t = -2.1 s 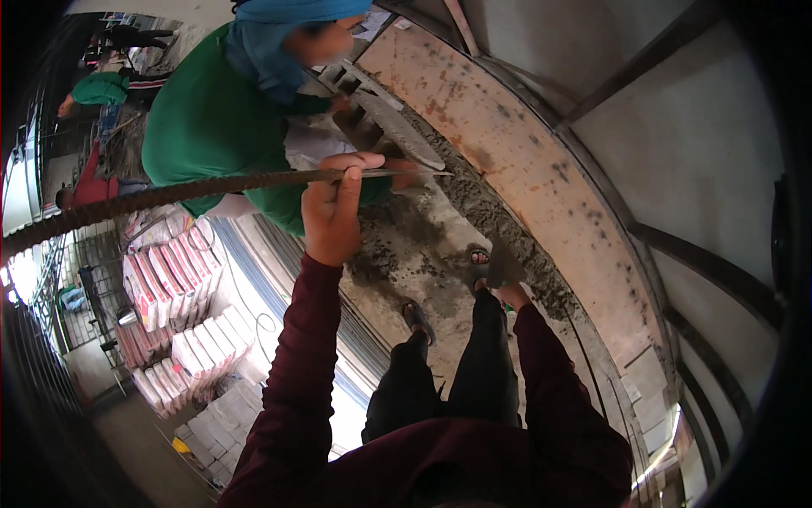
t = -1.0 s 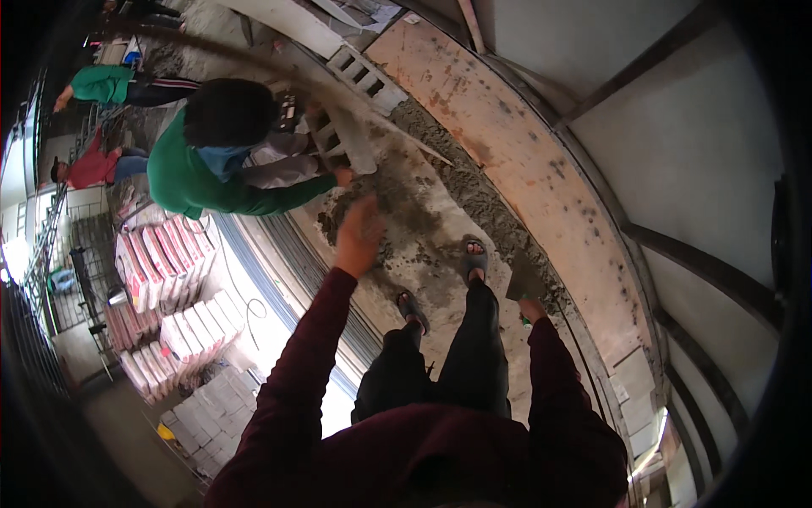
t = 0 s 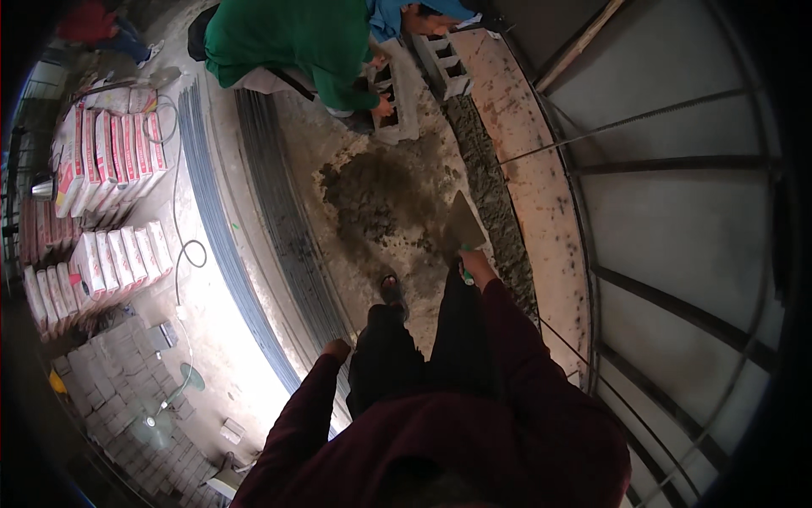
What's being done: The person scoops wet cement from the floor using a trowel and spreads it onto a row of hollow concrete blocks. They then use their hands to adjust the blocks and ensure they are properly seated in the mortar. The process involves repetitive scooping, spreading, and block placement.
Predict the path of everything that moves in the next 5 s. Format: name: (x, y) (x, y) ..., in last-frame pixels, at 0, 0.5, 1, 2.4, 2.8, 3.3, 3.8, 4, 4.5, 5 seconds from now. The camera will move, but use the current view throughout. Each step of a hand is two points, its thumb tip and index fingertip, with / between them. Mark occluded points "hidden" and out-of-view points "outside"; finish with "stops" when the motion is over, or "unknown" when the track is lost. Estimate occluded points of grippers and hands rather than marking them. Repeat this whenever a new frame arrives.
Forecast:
trowel with green handle: (462, 229) (470, 149) (486, 139) (525, 119) (515, 104) (509, 98) (501, 95) stops
left hand: (348, 350)/(345, 352) (388, 278)/(385, 280) (417, 183)/(413, 181) (435, 123)/(431, 121) (431, 94)/(428, 92) (428, 68)/(423, 65) (427, 58)/(418, 48) (437, 54)/(436, 38) (432, 56)/(429, 47) (429, 52)/(427, 48)
right hand: (461, 249)/(461, 259) (471, 168)/(471, 177) (472, 150)/(471, 158) (513, 146)/(520, 149) (510, 118)/(510, 131) (509, 117)/(512, 125) (452, 106)/(452, 111) (454, 94)/(454, 104) (443, 85)/(445, 100) (443, 88)/(445, 95)

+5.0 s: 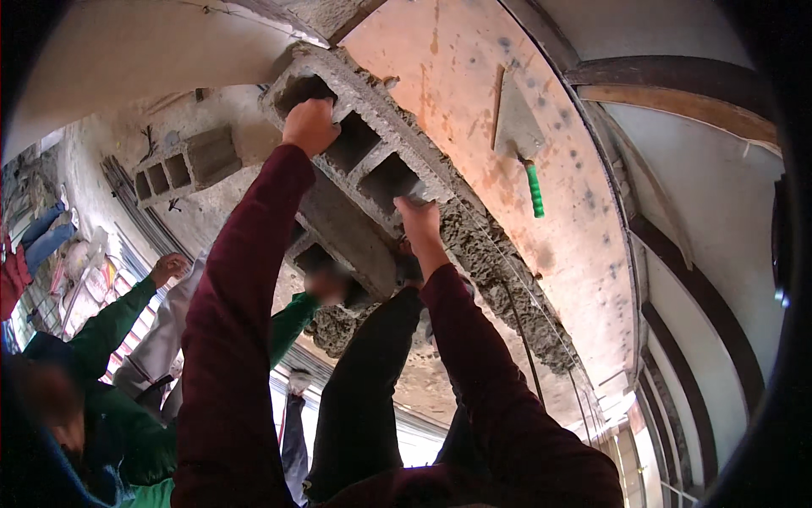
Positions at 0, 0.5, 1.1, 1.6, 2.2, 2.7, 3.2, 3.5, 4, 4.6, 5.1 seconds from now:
hollow concrete block: (355, 140) (351, 138) (356, 139) (354, 140) (357, 140) (355, 134) (346, 136) (346, 137) (338, 143) (358, 148) (353, 149)
left hand: (336, 124)/(327, 112) (332, 120)/(323, 108) (335, 122)/(325, 112) (335, 118)/(323, 109) (338, 116)/(329, 100) (370, 183)/(342, 176) (388, 195)/(362, 192) (388, 196)/(355, 189) (384, 193)/(355, 190) (396, 193)/(365, 184) (394, 196)/(359, 186)
right hand: (397, 200)/(407, 197) (390, 200)/(394, 208) (399, 199)/(405, 202) (396, 198)/(402, 196) (401, 196)/(404, 196) (407, 195)/(408, 195) (407, 194)/(405, 191) (402, 192)/(405, 194) (408, 215)/(410, 203) (439, 186)/(431, 190) (430, 188)/(431, 193)

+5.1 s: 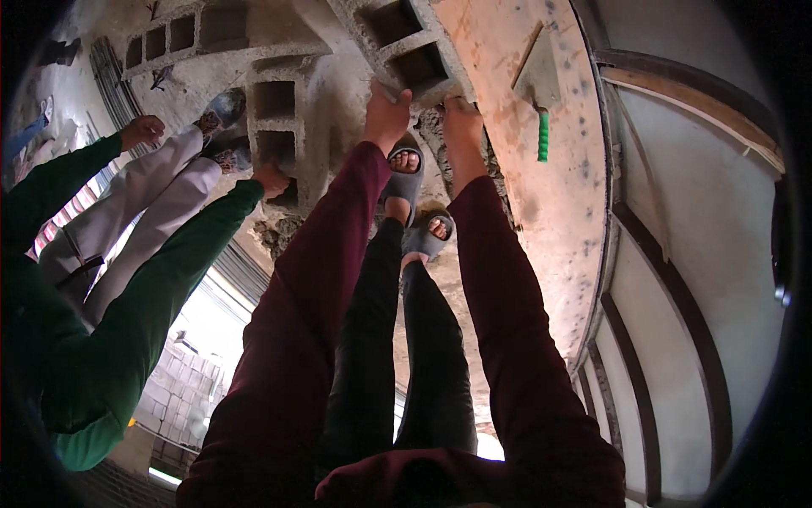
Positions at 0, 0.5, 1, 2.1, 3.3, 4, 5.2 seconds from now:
hollow concrete block: (285, 131) (285, 131) (285, 131) (285, 131) (293, 160) (416, 270) (481, 236)
left hand: (409, 93)/(372, 78) (409, 93)/(378, 78) (392, 110)/(373, 84) (368, 132)/(357, 109) (273, 133)/(273, 127) (375, 261)/(353, 257) (466, 227)/(460, 220)
right hand: (445, 98)/(442, 105) (454, 103)/(443, 107) (445, 120)/(451, 106) (410, 164)/(410, 157) (298, 211)/(296, 213) (438, 285)/(415, 265) (466, 271)/(461, 258)

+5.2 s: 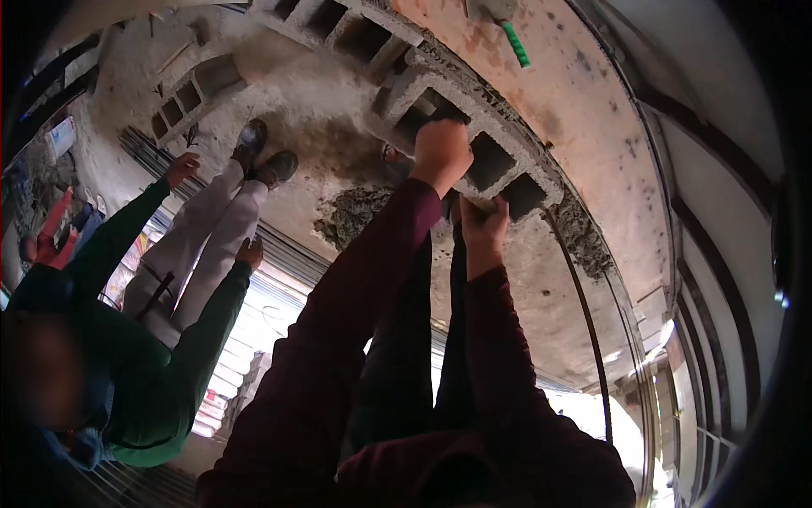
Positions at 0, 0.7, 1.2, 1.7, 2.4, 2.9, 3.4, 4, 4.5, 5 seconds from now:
hollow concrete block: (472, 146) (470, 127) (469, 121) (468, 121) (472, 119) stops
left hand: (464, 146)/(456, 142) (462, 124)/(452, 121) (460, 116)/(452, 112) (459, 116)/(450, 111) (460, 112)/(450, 108) stops
right hand: (496, 196)/(488, 185) (489, 174)/(480, 164) (490, 163)/(481, 153) (487, 162)/(478, 153) (488, 159)/(480, 157) (490, 160)/(479, 156) (502, 176)/(514, 187) (498, 175)/(506, 183) stops

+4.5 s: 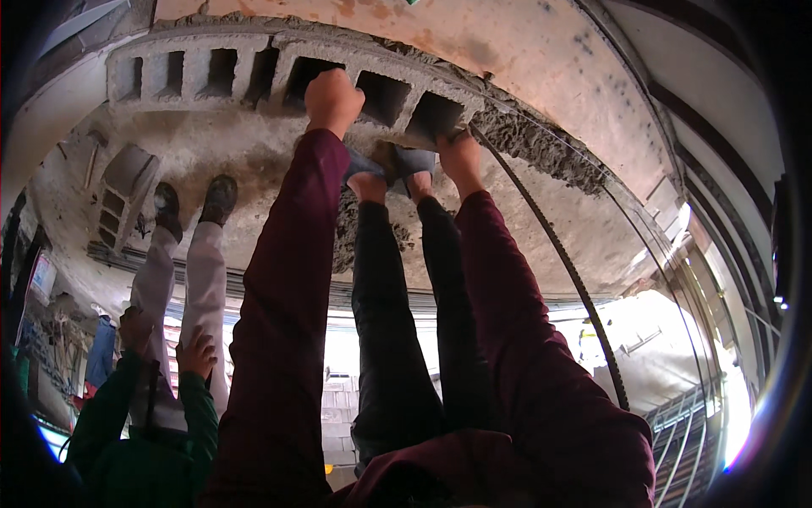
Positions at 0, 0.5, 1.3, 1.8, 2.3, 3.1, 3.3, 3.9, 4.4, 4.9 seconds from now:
right hand: (439, 134)/(454, 138) (436, 135)/(453, 136) (438, 133)/(456, 134) (438, 134)/(454, 139) (438, 133)/(455, 137) (441, 131)/(456, 134) (442, 130)/(457, 135) (444, 133)/(462, 134) (455, 133)/(460, 140) (458, 128)/(460, 140)

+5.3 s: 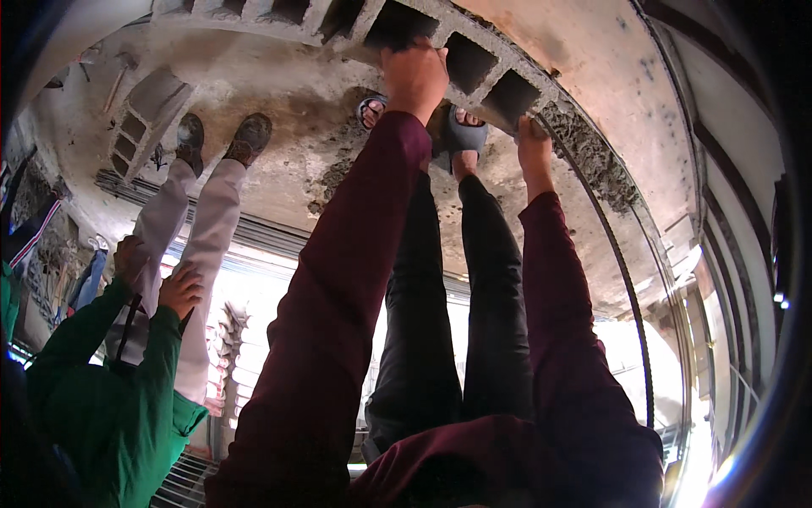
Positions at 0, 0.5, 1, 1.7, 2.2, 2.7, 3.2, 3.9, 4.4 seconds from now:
left hand: (444, 50)/(424, 52) (445, 49)/(424, 51) (447, 50)/(427, 51) (378, 14)/(357, 15) (380, 19)/(362, 23) (379, 19)/(362, 22) (379, 17)/(362, 19) (382, 17)/(364, 17) (386, 17)/(367, 15)

